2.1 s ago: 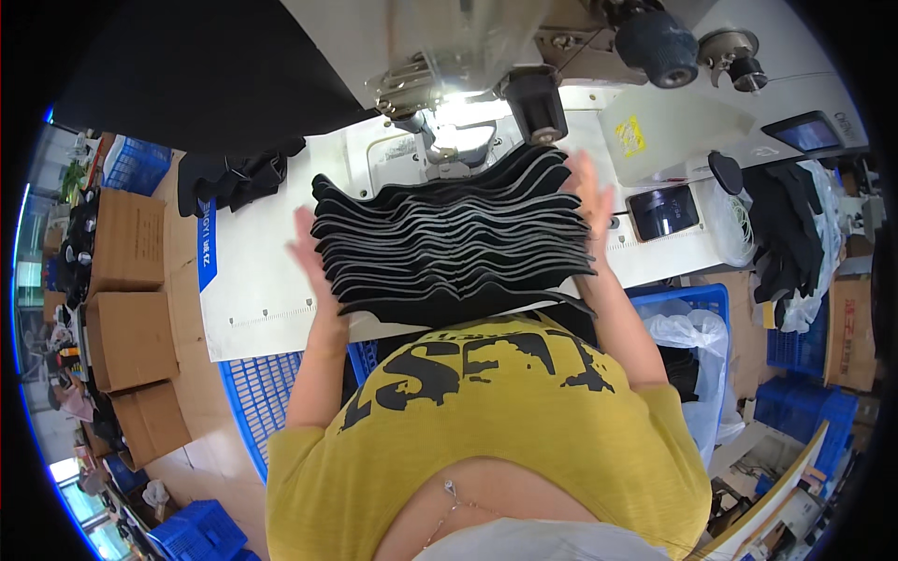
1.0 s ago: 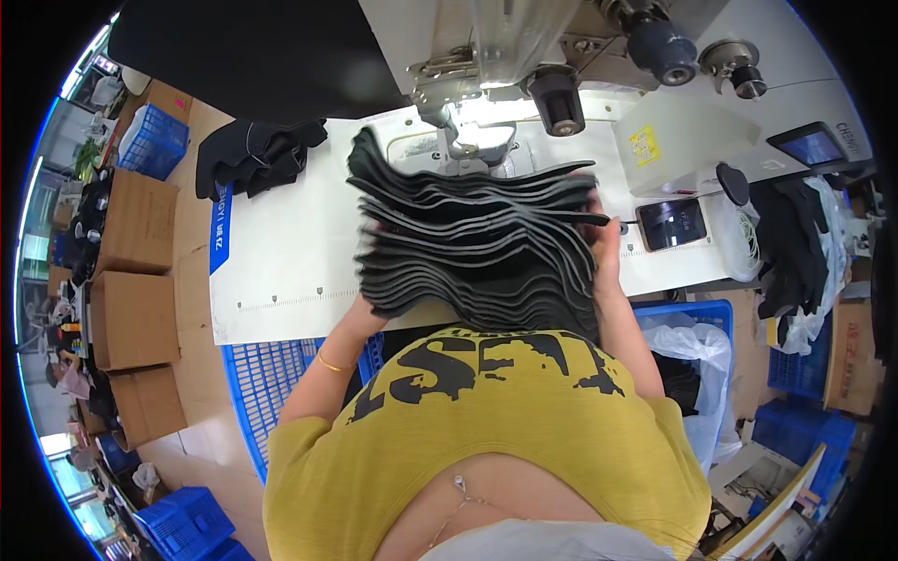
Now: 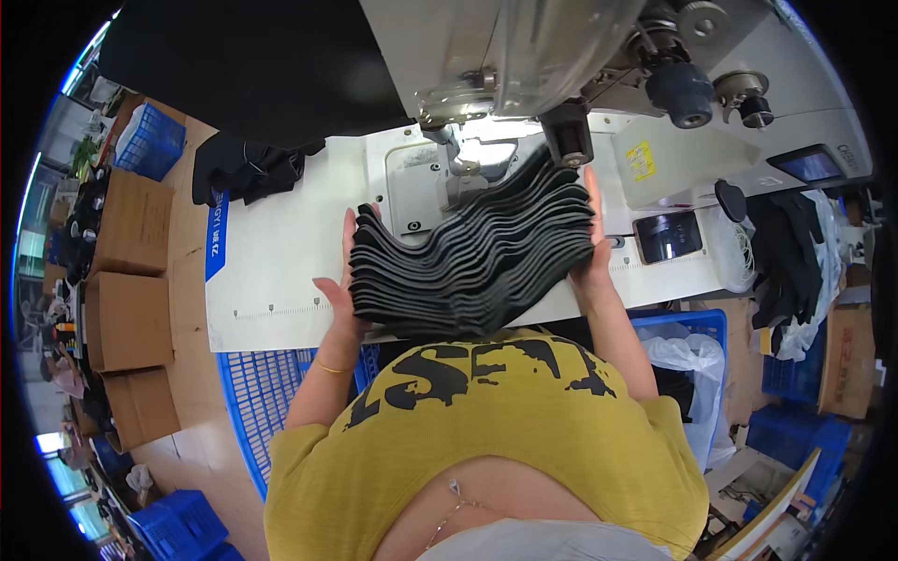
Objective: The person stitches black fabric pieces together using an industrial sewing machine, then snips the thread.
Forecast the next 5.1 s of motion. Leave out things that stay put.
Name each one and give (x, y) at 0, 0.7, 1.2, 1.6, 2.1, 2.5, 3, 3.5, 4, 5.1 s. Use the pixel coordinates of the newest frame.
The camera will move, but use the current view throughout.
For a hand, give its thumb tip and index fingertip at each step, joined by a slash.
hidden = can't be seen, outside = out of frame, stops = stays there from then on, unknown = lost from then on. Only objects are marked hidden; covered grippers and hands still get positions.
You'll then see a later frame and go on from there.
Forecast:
stack of black fabric pieces: (470, 255) (485, 286) (482, 301) (474, 312) (510, 293) (733, 431) (655, 394) (663, 388) (639, 371) (638, 423)
white plastic bag: (692, 376) (692, 376) (692, 376) (692, 376) (692, 376) (692, 376) (690, 431) (696, 421) (699, 419) (688, 406)
left hand: (326, 273)/(354, 208) (384, 373)/(351, 271) (377, 392)/(367, 286) unknown
right hand: (616, 238)/(595, 171) (653, 242)/(584, 205) (559, 324)/(543, 210) (511, 341)/(458, 263) (506, 303)/(476, 230) (742, 453)/(748, 437) (667, 392)/(653, 379) (695, 379)/(684, 366) (647, 376)/(658, 398) (637, 375)/(646, 365)

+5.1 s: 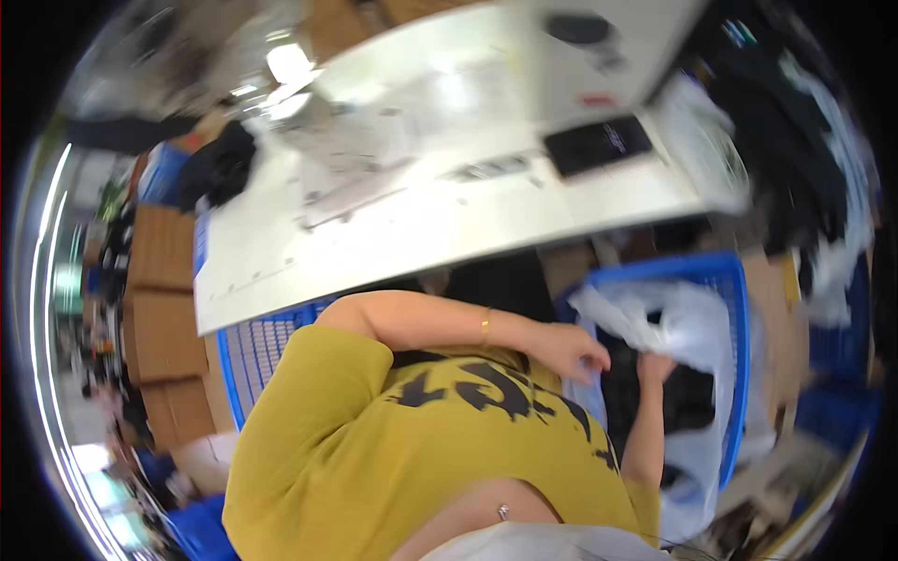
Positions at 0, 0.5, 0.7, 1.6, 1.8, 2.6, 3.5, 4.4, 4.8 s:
stack of black fabric pieces: (638, 393) (505, 402) (505, 402) (505, 402) (505, 402) (505, 402) hidden hidden hidden
bundle of black fabric pieces: (217, 168) (209, 190) (235, 214) (289, 274) (289, 292) (307, 253) (297, 253) (306, 276) (307, 273)
thin white tie band: (182, 198) (182, 198) (208, 225) (218, 260) (215, 253) (465, 198) hidden hidden hidden
white plastic bag: (673, 365) (558, 356) stops
left hand: (584, 381)/(603, 361) (195, 159)/(183, 157) (210, 185)/(204, 193) (252, 256)/(272, 246) (268, 283)/(271, 240) (275, 279)/(270, 199) (283, 292)/(246, 223) (269, 300)/(265, 269) (269, 311)/(265, 282)
right hand: (640, 333)/(650, 320) (459, 350)/(465, 338) (326, 308)/(326, 289) (279, 250)/(281, 237) (305, 241)/(302, 226) (499, 153)/(496, 153) (341, 243)/(317, 209) (340, 232)/(332, 177) (331, 240)/(318, 169)

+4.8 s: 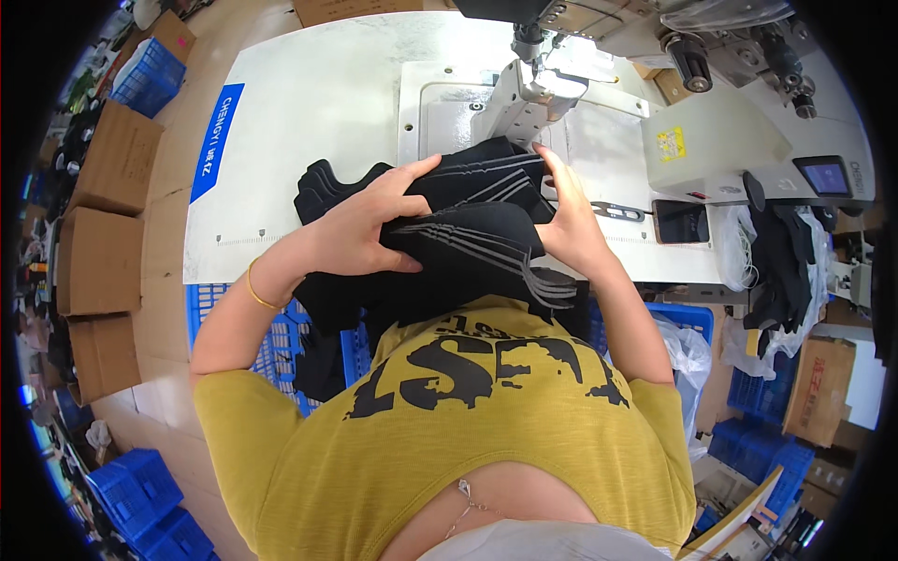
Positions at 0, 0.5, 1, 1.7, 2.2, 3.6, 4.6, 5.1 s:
bundle of black fabric pieces: (442, 236) (444, 234) (421, 233) (417, 225) (406, 241) (300, 211) (308, 211) (308, 211)
left hand: (409, 268)/(424, 233) (424, 318)/(434, 282) (426, 317)/(442, 290) (410, 289)/(424, 272) (423, 285)/(451, 247) (263, 176)/(278, 173) (430, 288)/(439, 269) (348, 245)/(359, 229)
right hand: (510, 220)/(538, 150) (514, 203)/(548, 162) (484, 220)/(489, 184) (479, 224)/(482, 179) (503, 235)/(493, 208) (337, 166)/(352, 118) (490, 182)/(465, 151) (522, 214)/(520, 155)

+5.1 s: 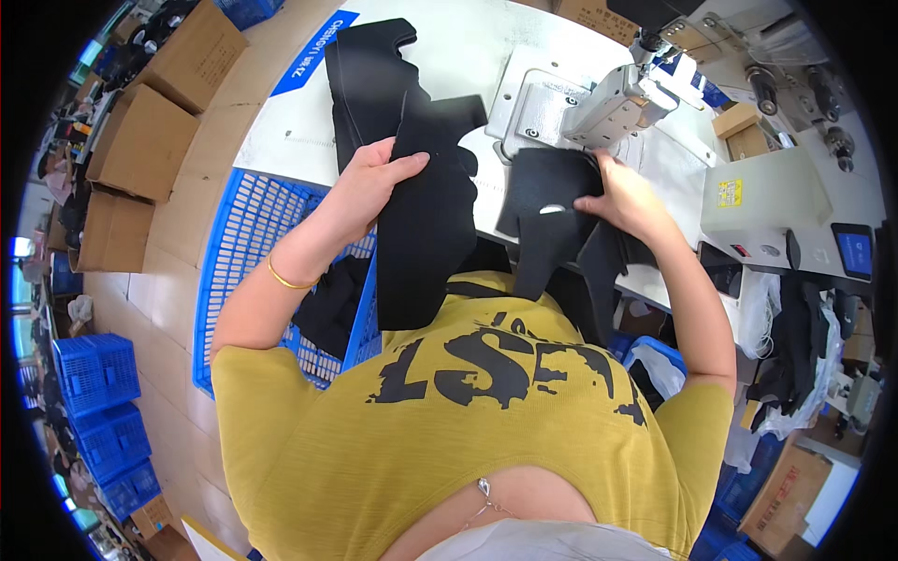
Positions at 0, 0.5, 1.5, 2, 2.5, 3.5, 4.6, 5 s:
bundle of black fabric pieces: (368, 98) (382, 119) (394, 116) (428, 112) (388, 128) (558, 206) (539, 184) (562, 188)
metal thread snips: (678, 241) (678, 241) (678, 241) (678, 241) (678, 241) (678, 241) (675, 209) hidden
black scalloped fabric piece: hidden hidden hidden hidden hidden (596, 192) (546, 158) (550, 159)
left hand: (429, 160)/(441, 154) (354, 31)/(351, 29) (587, 177)/(593, 154) (417, 30)/(404, 13) (365, 87)/(352, 84) (565, 164)/(596, 128) (482, 69)/(475, 82) (503, 139)/(467, 102)
right hand: (583, 208)/(596, 155) (584, 228)/(598, 170) (657, 223)/(689, 155) (530, 122)/(527, 77) (375, 14)/(378, 1) (673, 275)/(673, 261) (679, 218)/(682, 220) (672, 183)/(680, 169)

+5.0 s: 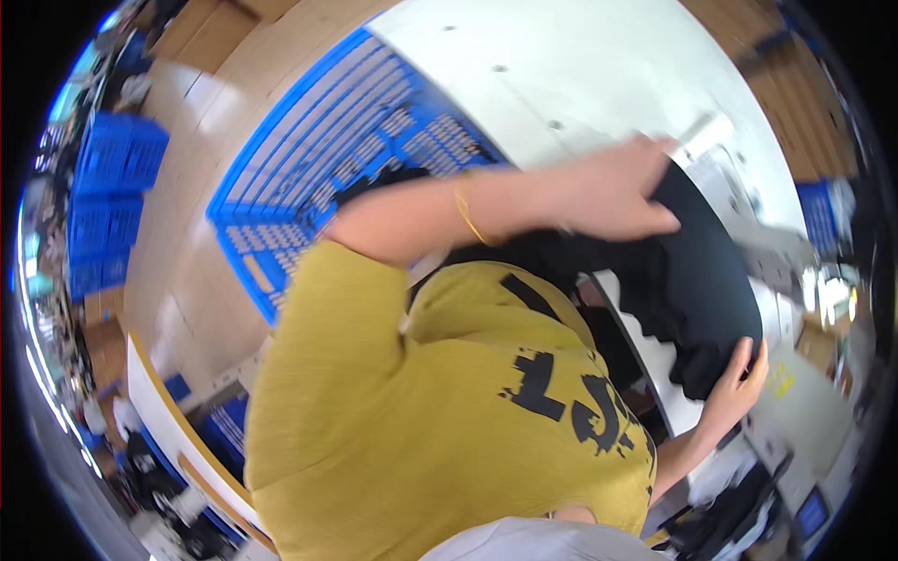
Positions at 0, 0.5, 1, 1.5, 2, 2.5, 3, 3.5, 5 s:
black scalloped fabric piece: (702, 273) (705, 281) (730, 249) (767, 242) (773, 248) (799, 242) (796, 209) (802, 183) (765, 286)
left hand: (677, 216)/(664, 145) (703, 234)/(702, 182) (785, 270)/(784, 245) (791, 251)/(788, 236) (793, 233)/(790, 216) (748, 281)/(776, 296) (770, 245)/(792, 262) (788, 231)/(805, 243) (793, 247)/(785, 241)
right hand: (753, 349)/(766, 340) (769, 372)/(780, 372) (749, 324)/(747, 304) (771, 304)/(759, 290) (767, 307)/(752, 294) (771, 310)/(746, 311) (770, 287)/(753, 277) (735, 279)/(724, 270) (758, 301)/(751, 278)

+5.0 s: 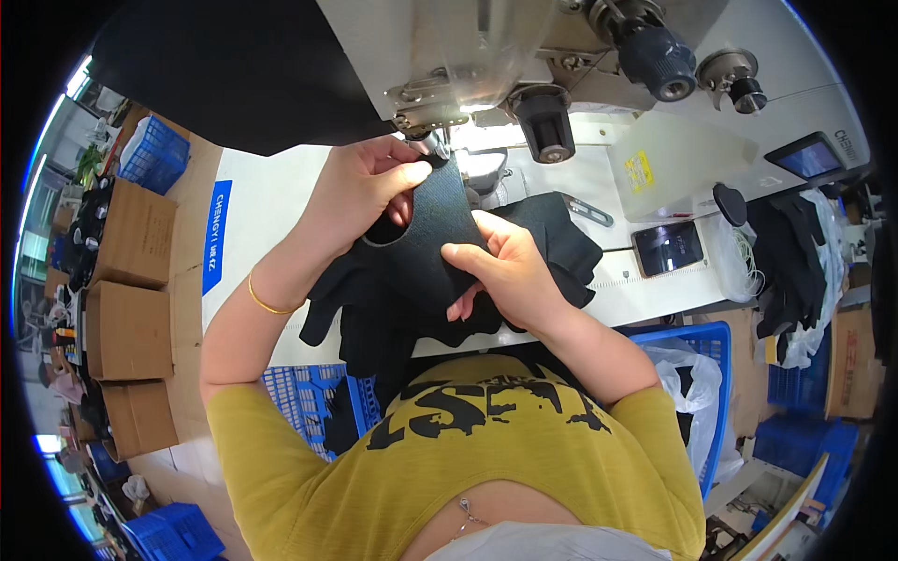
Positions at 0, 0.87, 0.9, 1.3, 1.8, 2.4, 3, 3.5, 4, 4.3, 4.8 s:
black scalloped fabric piece: (428, 238) (396, 192) (396, 186) (396, 182) (386, 172) (292, 237) stops
black scalloped fabric piece: (414, 249) (414, 249) (414, 249) (414, 249) (443, 247) (419, 259) (409, 213) (412, 187) (380, 163) (401, 152) (386, 254)
left hand: (424, 169)/(425, 171) (402, 220)/(428, 188) (402, 214)/(427, 183) (404, 171)/(420, 152) (347, 140)/(363, 145) (436, 221)/(437, 211) (432, 161)/(427, 160) (430, 253)/(448, 239) (413, 182)/(431, 168) (400, 159)/(396, 137) (382, 206)/(368, 156)
right hand: (449, 244)/(437, 235) (460, 210)/(449, 227) (459, 214)/(449, 231) (475, 235)/(498, 231) (494, 259)/(537, 232) (456, 251)/(460, 220) (468, 209)/(461, 220) (468, 228)/(460, 253) (458, 217)/(448, 235) (459, 221)/(446, 235) (421, 310)/(400, 288)

